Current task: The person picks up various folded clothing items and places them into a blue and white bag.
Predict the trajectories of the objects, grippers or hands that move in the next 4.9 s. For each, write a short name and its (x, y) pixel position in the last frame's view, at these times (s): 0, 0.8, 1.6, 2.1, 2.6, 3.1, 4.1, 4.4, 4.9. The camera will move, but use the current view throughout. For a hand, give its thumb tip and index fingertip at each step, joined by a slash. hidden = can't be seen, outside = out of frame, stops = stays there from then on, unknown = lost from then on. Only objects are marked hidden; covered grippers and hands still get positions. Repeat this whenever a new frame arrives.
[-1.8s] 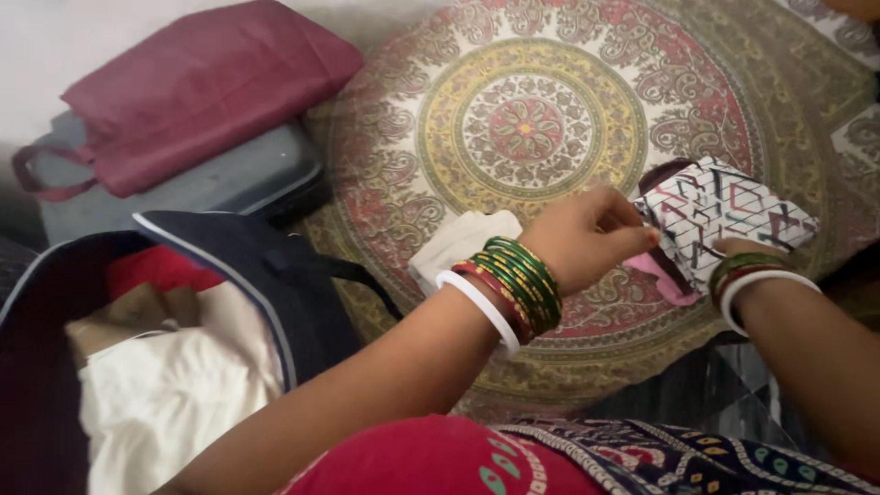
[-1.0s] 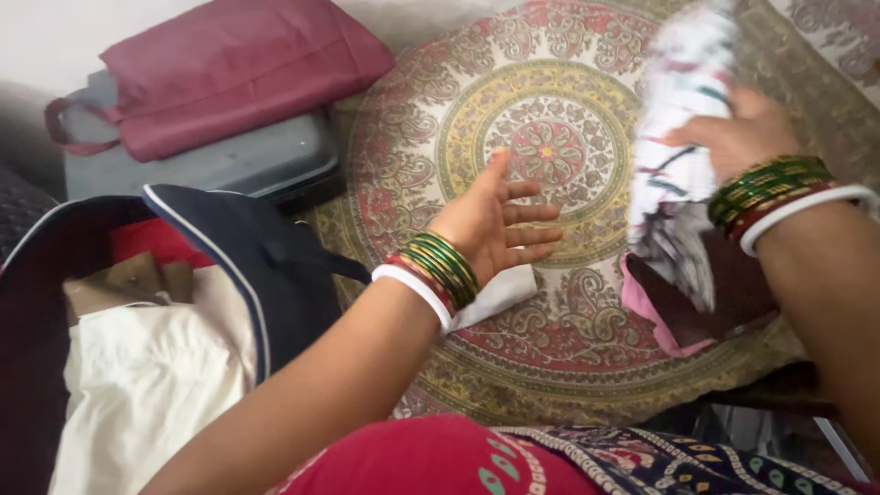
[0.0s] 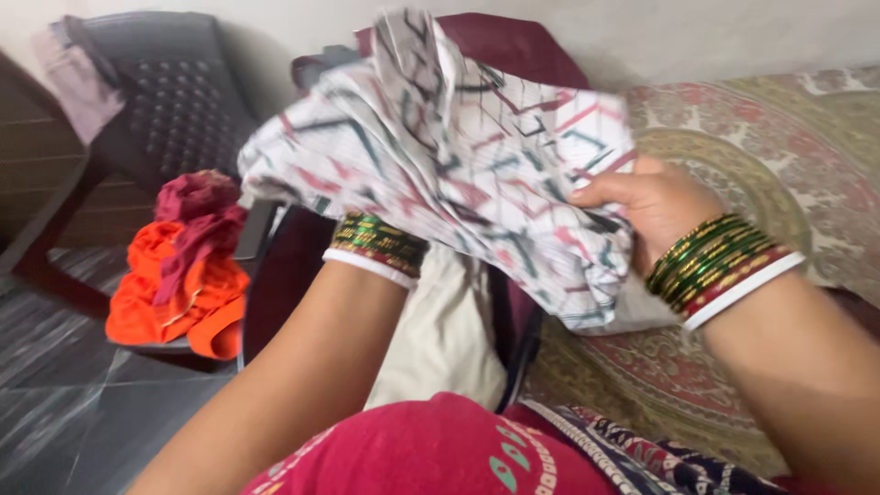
white geometric-print garment: (454, 165) (381, 239) (383, 251) (385, 265) (398, 288) (387, 223) (408, 264) (408, 280) (432, 263)
left hand: (375, 82)/(461, 73) (282, 308)/(341, 297) (329, 247)/(295, 233) (367, 235)/(371, 232) (351, 380)/(336, 331) (362, 325)/(342, 279) (396, 302)/(328, 210) (392, 263)/(347, 166) (404, 201)/(388, 172)
right hand: (579, 187)/(563, 171) (423, 123)/(395, 106) (402, 148)/(377, 85) (389, 133)/(397, 106) (406, 220)/(408, 185) (405, 132)/(404, 108) (376, 229)/(390, 186) (378, 238)/(383, 195) (434, 205)/(440, 178)

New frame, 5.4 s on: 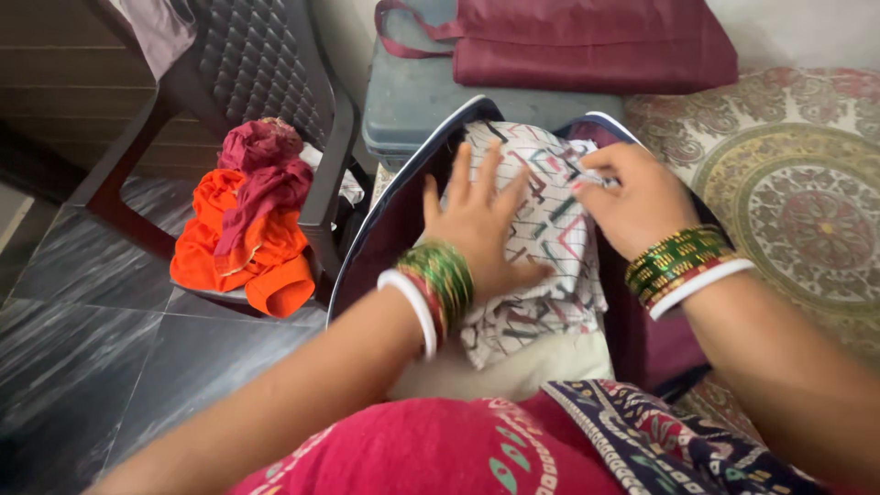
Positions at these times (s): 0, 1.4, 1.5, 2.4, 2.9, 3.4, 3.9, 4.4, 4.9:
white geometric-print garment: (543, 241) (563, 203) stops
navy bag with white trim: (529, 268) (550, 249) (547, 256) (524, 238) (499, 223) stops
left hand: (544, 272)/(515, 170) (516, 165)/(513, 184) (512, 178)/(502, 191) (518, 289)/(571, 235) (751, 172)/(772, 112) outside outside outside/(862, 274) (784, 119)/(833, 119)
right hand: (578, 190)/(587, 167) (611, 226)/(596, 225) (608, 230)/(599, 226) (651, 249)/(660, 260) (825, 223)/(784, 266) (844, 384)/(862, 393) (832, 371)/(877, 360) outside outside

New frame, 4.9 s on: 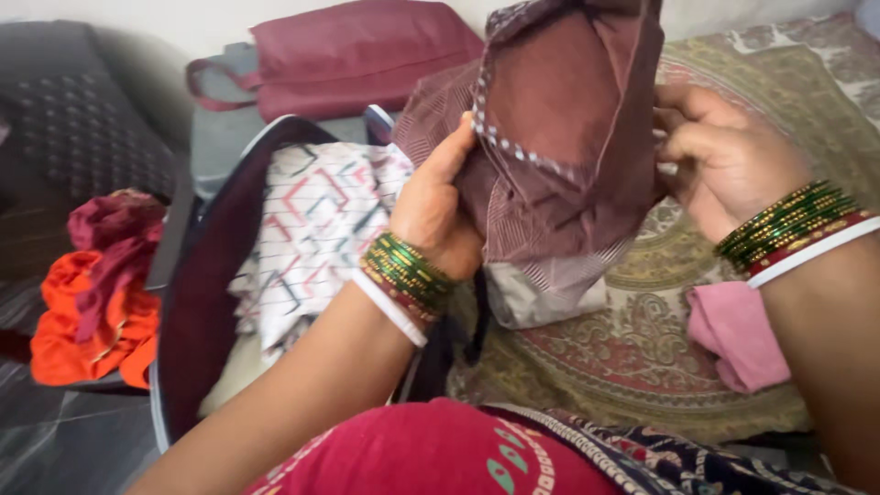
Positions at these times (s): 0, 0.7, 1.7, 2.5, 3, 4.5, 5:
brown patterned garment: (550, 151) (311, 247) (327, 295) (325, 314) (312, 272) stops
pink garment: (740, 330) (740, 330) hidden hidden hidden (726, 185) (458, 101)
left hand: (470, 115)/(519, 106) (196, 201)/(313, 184) (285, 365)/(322, 376) (301, 413)/(262, 338) (307, 331)/(260, 248) (668, 168)/(664, 193) (335, 45)/(442, 16)
right hand: (672, 146)/(642, 89) (425, 222)/(406, 115) (348, 179)/(327, 130) (273, 338)/(264, 238) (319, 198)/(324, 172) (732, 205)/(740, 193) (570, 134)/(548, 111)

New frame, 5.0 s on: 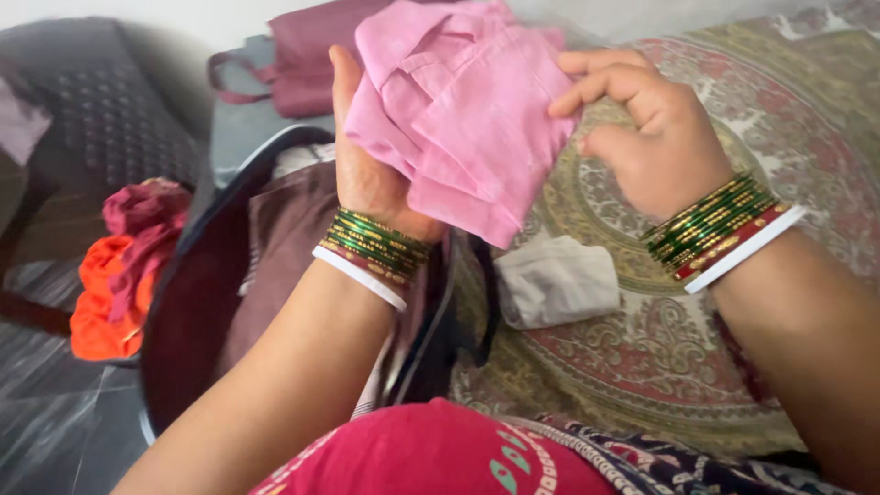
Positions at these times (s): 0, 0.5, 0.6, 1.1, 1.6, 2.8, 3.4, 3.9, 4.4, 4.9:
pink garment: (461, 117) (436, 211) (404, 218) (365, 246) (399, 245) (380, 296) (387, 252) (381, 239) (400, 250) (393, 247)
left hand: (330, 44)/(447, 11) (354, 163)/(375, 111) (290, 148)/(323, 93) (342, 118)/(389, 88) (371, 116)/(394, 108) (441, 199)/(432, 160) (417, 299)/(406, 258) (419, 275)/(418, 260) (326, 239)/(336, 216) (326, 323)/(310, 289)
right hand: (585, 140)/(561, 115) (462, 97)/(414, 121) (455, 145)/(424, 160) (405, 320)/(398, 273) (434, 308)/(454, 282) (355, 466)/(337, 345) (460, 275)/(458, 271) (478, 248)/(481, 253) (454, 246)/(450, 256) (471, 269)/(465, 263)

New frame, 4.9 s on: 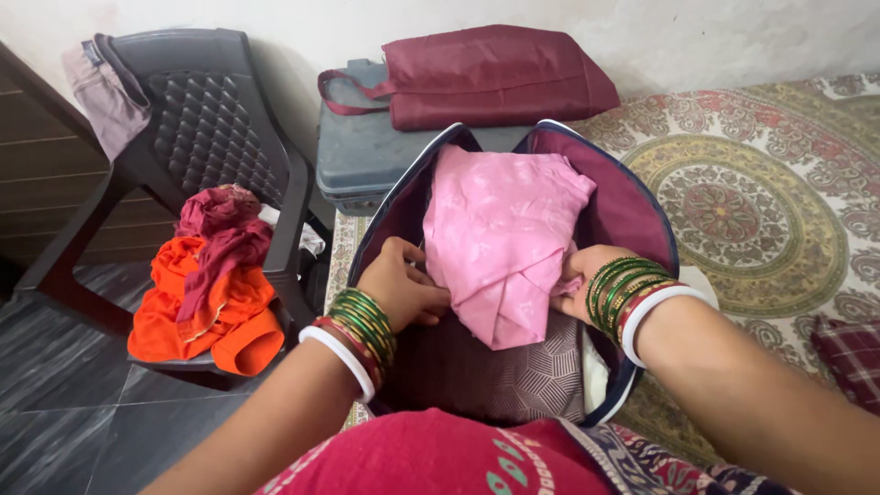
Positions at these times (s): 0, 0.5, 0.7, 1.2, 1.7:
left hand: (448, 295)/(427, 266) (460, 271)/(445, 244) (432, 253)/(420, 225) (408, 258)/(393, 220) (417, 270)/(430, 267)
right hand: (566, 268)/(558, 262) (558, 266)/(553, 254) (557, 268)/(545, 256) (547, 279)/(567, 247) (556, 241)/(549, 229)

